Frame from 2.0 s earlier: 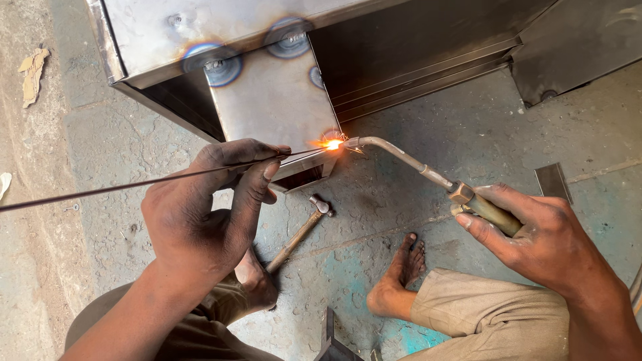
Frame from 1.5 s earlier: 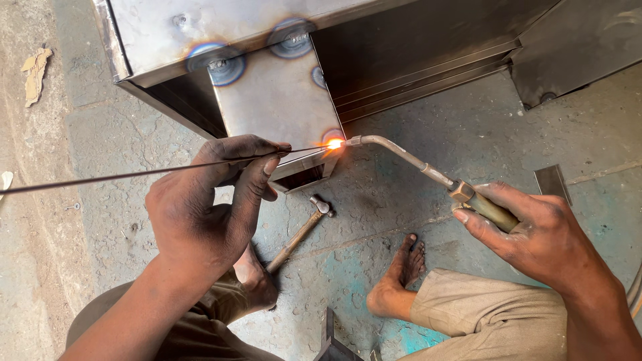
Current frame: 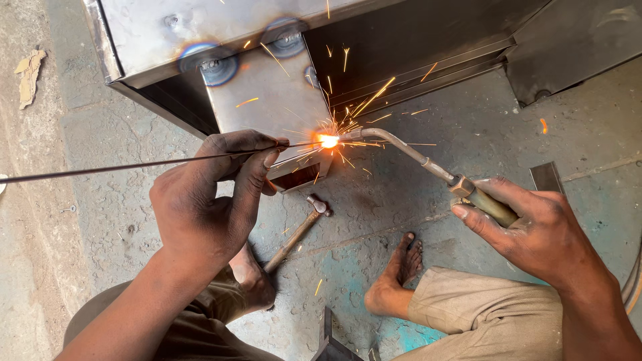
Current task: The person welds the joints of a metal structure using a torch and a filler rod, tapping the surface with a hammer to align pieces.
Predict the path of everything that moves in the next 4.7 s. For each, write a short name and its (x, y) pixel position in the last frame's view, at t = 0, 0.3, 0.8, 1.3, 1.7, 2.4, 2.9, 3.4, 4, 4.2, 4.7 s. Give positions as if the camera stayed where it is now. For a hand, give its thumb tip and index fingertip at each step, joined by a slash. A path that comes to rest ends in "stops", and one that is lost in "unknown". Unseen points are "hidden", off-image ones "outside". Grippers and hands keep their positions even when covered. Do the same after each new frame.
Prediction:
gas welding torch: (457, 185) (456, 185) (460, 181) (455, 188) (452, 195) (449, 196) (449, 196) (450, 195) (456, 183) (479, 121) (394, 191)
thin filler rod: (164, 162) (162, 158) (158, 157) (190, 187) (204, 175) (194, 178) (201, 176) (197, 177) (196, 180) (210, 182) (319, 231)
left hand: (272, 152)/(266, 150) (272, 153)/(266, 149) (272, 149)/(263, 144) (265, 160)/(259, 149) (247, 163)/(233, 151) (242, 163)/(226, 151) (245, 161)/(227, 149) (239, 162)/(223, 154) (229, 172)/(212, 160) (233, 170)/(219, 163) (296, 277)/(308, 253)
right hand: (458, 216)/(471, 192) (457, 217)/(468, 197) (459, 213)/(473, 194) (459, 219)/(465, 191) (455, 229)/(462, 199) (456, 233)/(461, 208) (455, 234)/(464, 206) (456, 233)/(463, 199) (457, 220)/(460, 203) (482, 155)/(478, 159) (400, 213)/(397, 204)

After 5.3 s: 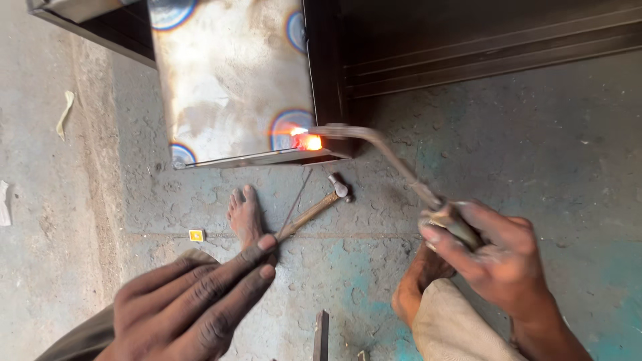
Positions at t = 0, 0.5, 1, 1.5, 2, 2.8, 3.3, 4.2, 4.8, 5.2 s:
gas welding torch: (437, 209) (440, 225) (437, 228) (439, 228) (438, 228) (446, 228) (454, 253) (442, 231) stops
thin filler rod: (282, 229) (307, 232) (301, 238) (306, 235) (306, 231) (309, 213) (304, 223) (295, 241) (300, 241) (302, 240)
left hand: (253, 286)/(268, 259) (282, 300)/(298, 270) (274, 304)/(294, 270) (280, 299)/(300, 269) (282, 304)/(301, 266) (279, 272)/(296, 244) (265, 263)/(280, 236) (260, 308)/(281, 276) (263, 307)/(284, 271) (269, 303)/(288, 269)
right hand: (437, 238)/(438, 219) (428, 263)/(431, 242) (426, 262)/(430, 242) (426, 261)/(433, 240) (428, 253)/(434, 240) (441, 261)/(454, 235) (449, 286)/(454, 264) (431, 254)/(441, 246) stops

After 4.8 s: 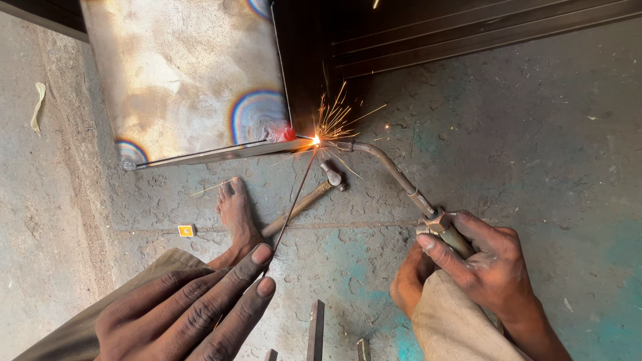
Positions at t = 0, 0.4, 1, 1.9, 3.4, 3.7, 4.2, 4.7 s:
gas welding torch: (434, 219) (432, 217) (435, 216) (433, 217) (432, 218) (433, 218) (453, 209) (590, 239)
thin filler rod: (279, 239) (282, 238) (277, 238) (289, 235) (294, 231) (294, 232) (297, 208) (338, 205)
left hand: (240, 313)/(262, 272) (245, 309)/(265, 271) (241, 315)/(258, 274) (254, 311)/(275, 268) (257, 306)/(277, 261) (259, 308)/(275, 258) (266, 261)/(280, 237) (363, 189)/(372, 192)
right hand: (424, 242)/(432, 230) (423, 243)/(432, 232) (424, 242)/(434, 233) (426, 243)/(437, 233) (426, 245)/(432, 228) (426, 243)/(433, 228) (443, 233)/(446, 220) (552, 258)/(552, 268)

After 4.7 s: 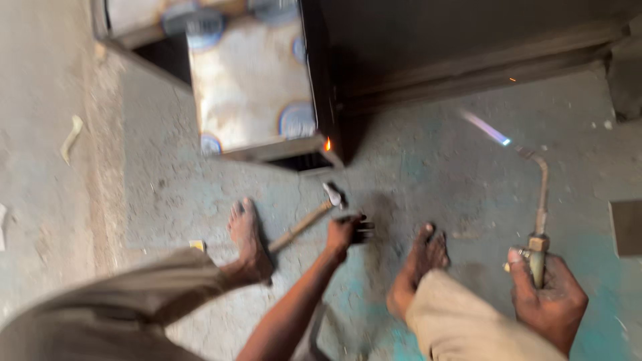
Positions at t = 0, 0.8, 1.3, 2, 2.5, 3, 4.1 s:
gas welding torch: (540, 237) (589, 285) (610, 308) outside outside outside hidden
thin filler rod: (339, 206) (365, 217) stops
wooden-handled ball-peen hammer: (303, 224) (322, 207) (280, 164) (359, 243) (435, 212) (449, 140) (449, 140)
left hand: (357, 210)/(366, 212) (305, 225)/(289, 206) (252, 196)/(235, 178) (363, 260)/(346, 254) (456, 255)/(429, 248) outside (370, 245)/(365, 231)
right hand: (513, 254)/(515, 265) (552, 302)/(555, 314) (567, 319)/(572, 335) (624, 335)/(630, 340) outside outside outside

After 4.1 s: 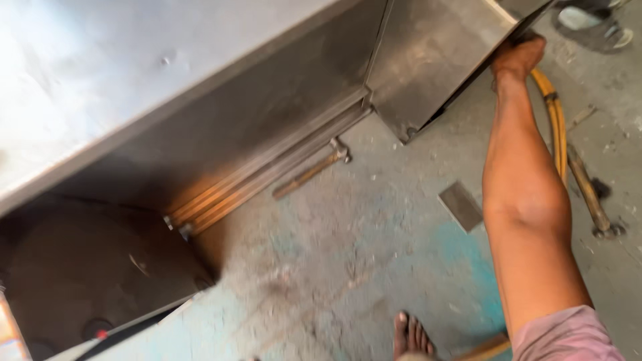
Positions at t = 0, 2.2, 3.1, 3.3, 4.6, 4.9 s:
left hand: (273, 342)/(263, 330) outside (395, 317)/(369, 319) (357, 335)/(356, 339) (391, 144)/(372, 159) (321, 199)/(316, 207)

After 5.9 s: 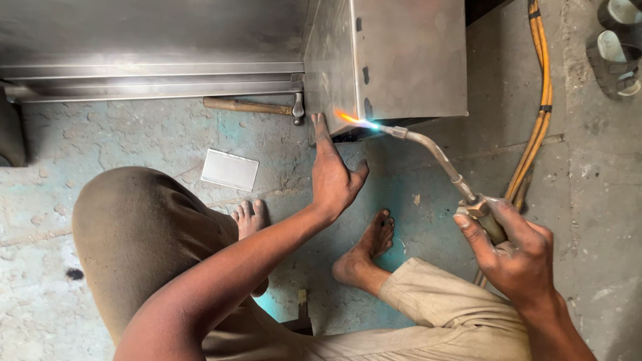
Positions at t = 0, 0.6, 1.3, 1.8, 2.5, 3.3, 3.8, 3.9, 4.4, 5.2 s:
gas welding torch: (473, 205) (600, 166) (614, 179) (542, 201) (471, 201) (467, 200) (465, 199) (475, 196) outside outside
wooden-handled ball-peen hammer: (256, 107) (256, 107) (250, 134) (310, 109) (307, 121) (310, 122) (311, 122) (310, 122) (314, 198) outside
left hand: (362, 164)/(312, 118) (286, 128)/(280, 117) (251, 156)/(231, 166) (328, 138)/(289, 138) (320, 145)/(282, 145) (324, 148)/(285, 147) (324, 148)/(286, 149) (317, 146)/(285, 147) (301, 179)/(321, 199) outside/(229, 7)
right hand: (463, 219)/(474, 205) (559, 191)/(560, 195) (574, 195)/(577, 197) (518, 215)/(525, 211) (457, 217)/(470, 205) (454, 217)/(466, 210) (453, 215)/(467, 209) (466, 211)/(477, 206) (608, 183)/(611, 181) (620, 172)/(618, 178)

